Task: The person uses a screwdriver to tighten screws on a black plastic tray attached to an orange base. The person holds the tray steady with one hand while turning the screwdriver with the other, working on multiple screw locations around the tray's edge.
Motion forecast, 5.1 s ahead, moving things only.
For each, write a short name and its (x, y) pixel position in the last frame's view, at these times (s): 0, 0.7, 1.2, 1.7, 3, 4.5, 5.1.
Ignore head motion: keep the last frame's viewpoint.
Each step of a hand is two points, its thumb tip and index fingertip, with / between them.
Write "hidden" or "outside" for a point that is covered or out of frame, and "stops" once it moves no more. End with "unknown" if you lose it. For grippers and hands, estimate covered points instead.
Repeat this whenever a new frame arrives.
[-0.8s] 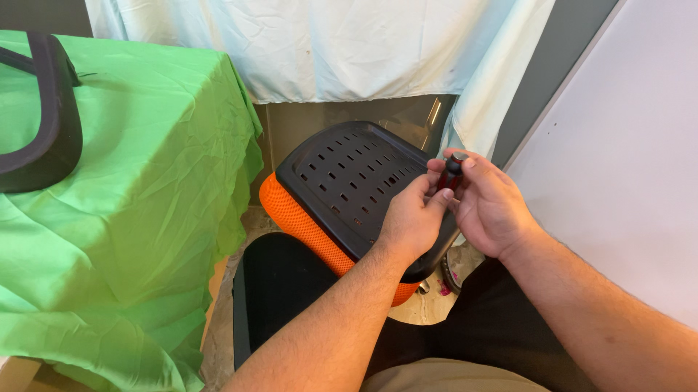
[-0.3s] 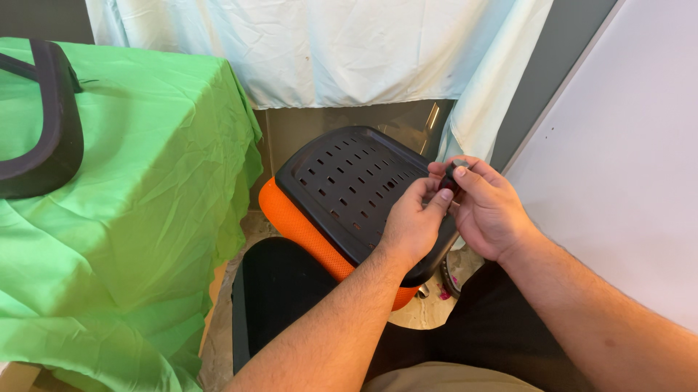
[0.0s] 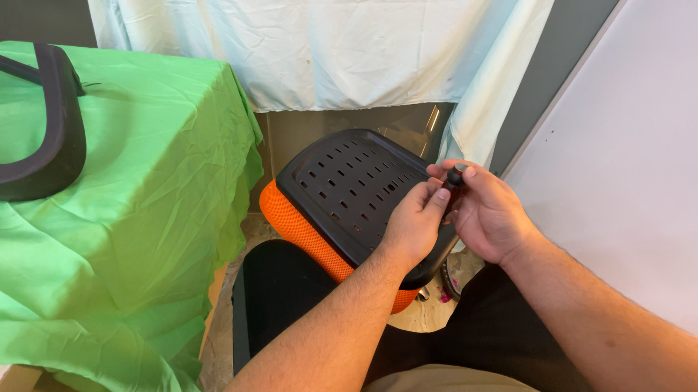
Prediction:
red and black handled screwdriver: (448, 188) (446, 190) (445, 212) (440, 211) stops
left hand: (445, 190)/(450, 192) (445, 195)/(441, 197) (420, 261)/(419, 257) (421, 259)/(416, 256) (420, 259)/(414, 258) (421, 262)/(414, 258) (419, 257)/(420, 253)
right hand: (471, 169)/(448, 166) (462, 172)/(456, 165) (450, 187)/(445, 172) (444, 194)/(443, 163) (451, 192)/(438, 155) (447, 186)/(439, 156) (446, 191)/(448, 162)

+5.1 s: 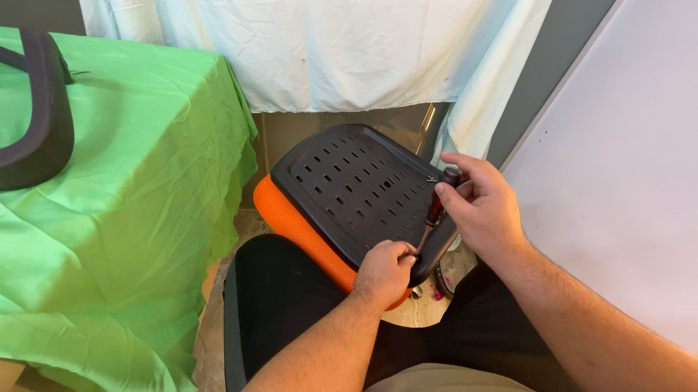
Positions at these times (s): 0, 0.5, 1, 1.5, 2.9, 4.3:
right hand: (443, 190)/(444, 161) (450, 182)/(443, 162) (460, 178)/(448, 156) (454, 184)/(447, 160) (458, 180)/(444, 156) (450, 186)/(449, 157)

